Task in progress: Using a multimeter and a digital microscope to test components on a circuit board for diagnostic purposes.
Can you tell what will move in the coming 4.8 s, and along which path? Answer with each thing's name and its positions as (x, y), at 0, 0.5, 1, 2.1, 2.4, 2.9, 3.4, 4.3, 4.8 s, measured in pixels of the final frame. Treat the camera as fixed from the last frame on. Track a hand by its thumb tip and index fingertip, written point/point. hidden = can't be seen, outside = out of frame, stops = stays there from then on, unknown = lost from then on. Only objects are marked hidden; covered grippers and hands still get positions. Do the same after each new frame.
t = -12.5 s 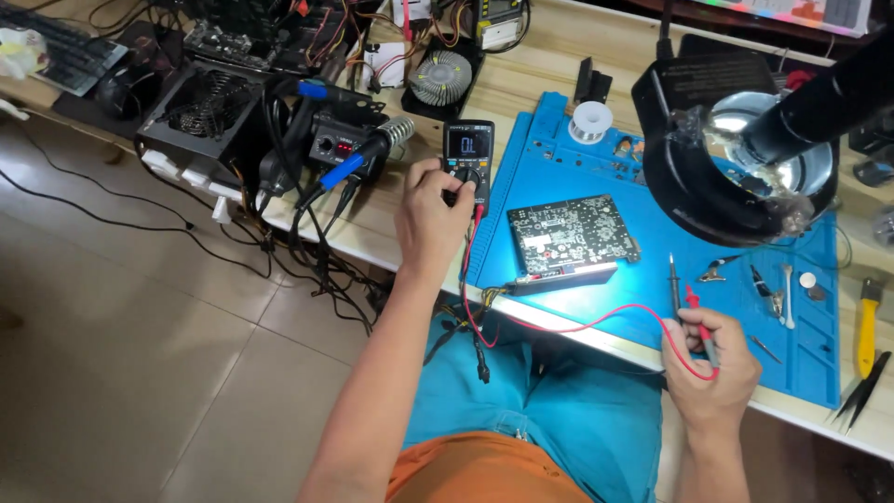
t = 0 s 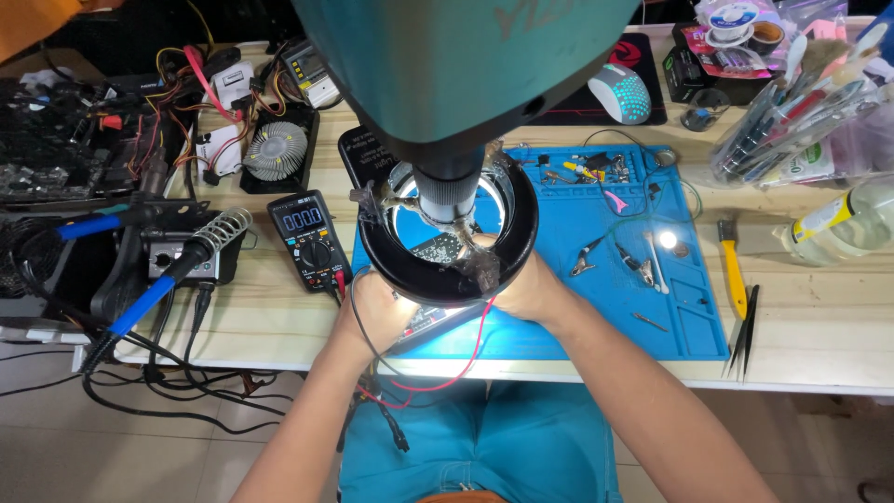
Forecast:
red multimeter probe: hidden hidden (522, 244) (518, 258) (514, 266) stops
black multimeter probe: hidden hidden (426, 381) (480, 456) (498, 481) stops

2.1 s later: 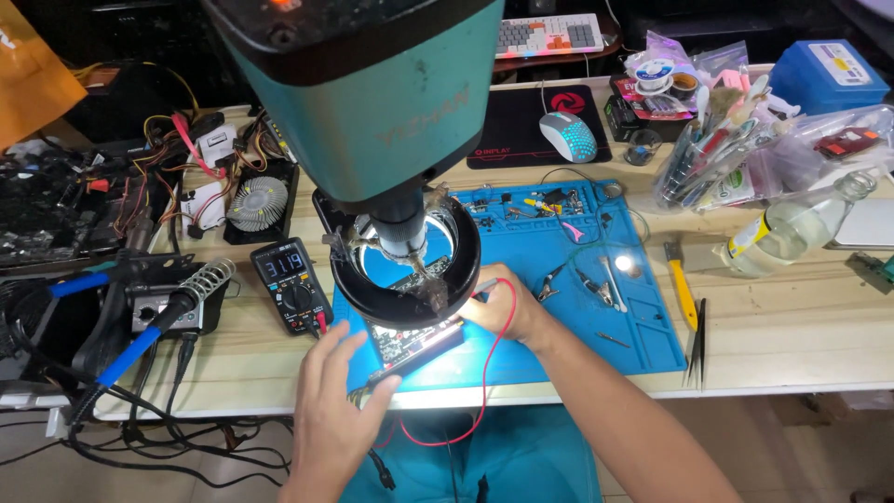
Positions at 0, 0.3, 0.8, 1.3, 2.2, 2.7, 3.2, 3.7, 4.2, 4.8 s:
black multimeter probe: (433, 444) (449, 463) stops
left hand: (392, 383)/(366, 337) (407, 379)/(388, 341) (409, 376)/(401, 346) stops
right hand: (451, 297)/(446, 315) (447, 303)/(449, 315) (446, 307)/(450, 313) (437, 307)/(440, 308) stops

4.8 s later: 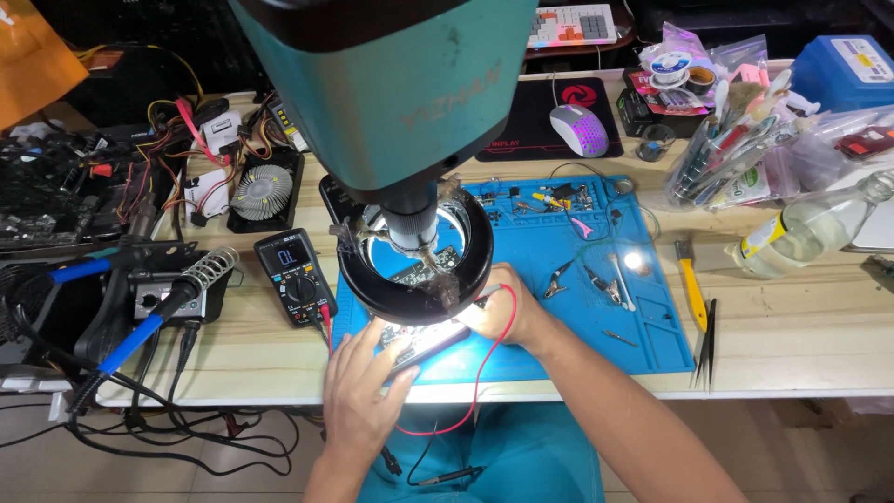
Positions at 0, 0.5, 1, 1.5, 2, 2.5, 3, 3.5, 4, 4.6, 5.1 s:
black multimeter probe: (451, 475) (451, 475) (451, 475) (451, 475) (451, 475) (451, 475) (451, 475) hidden hidden (472, 490) (468, 454)
left hand: (411, 369)/(404, 346) (411, 369)/(404, 347) (411, 368)/(405, 345) (410, 366)/(406, 344) (410, 366)/(404, 343) (410, 366)/(402, 342) (410, 369)/(398, 335) (496, 489)/(503, 473) outside/(500, 475) (462, 489)/(469, 480) (467, 458)/(490, 462)
right hand: (440, 303)/(453, 311) (440, 303)/(454, 311) (441, 304)/(455, 313) (441, 304)/(456, 314) (440, 305)/(456, 315) (441, 304)/(457, 315) (440, 304)/(458, 314) (440, 300)/(457, 311) (447, 302)/(471, 313) stops

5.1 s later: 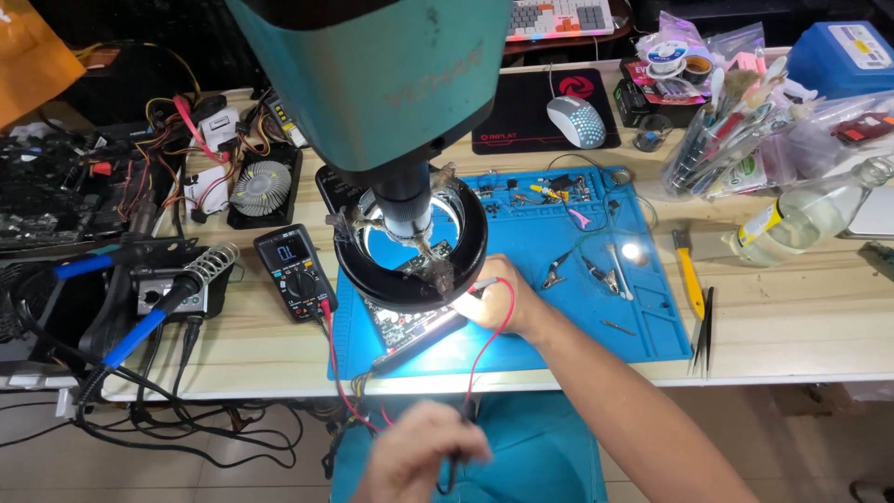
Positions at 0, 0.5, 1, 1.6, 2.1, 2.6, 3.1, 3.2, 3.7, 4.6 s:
black multimeter probe: (460, 440) (374, 331) (369, 325) (369, 323) (371, 324) (372, 323) stops
left hand: (461, 445)/(485, 450) (384, 331)/(392, 321) (390, 322)/(390, 313) (396, 317)/(386, 288) (397, 318)/(392, 287) (397, 315)/(393, 291) (397, 318)/(393, 301) (396, 318)/(394, 303) (395, 320)/(391, 309) (393, 324)/(389, 308)
right hand: (444, 292)/(473, 304) (440, 294)/(460, 304) (440, 293)/(473, 306) (441, 295)/(469, 306) (441, 307)/(447, 303) (438, 303)/(443, 301) stops

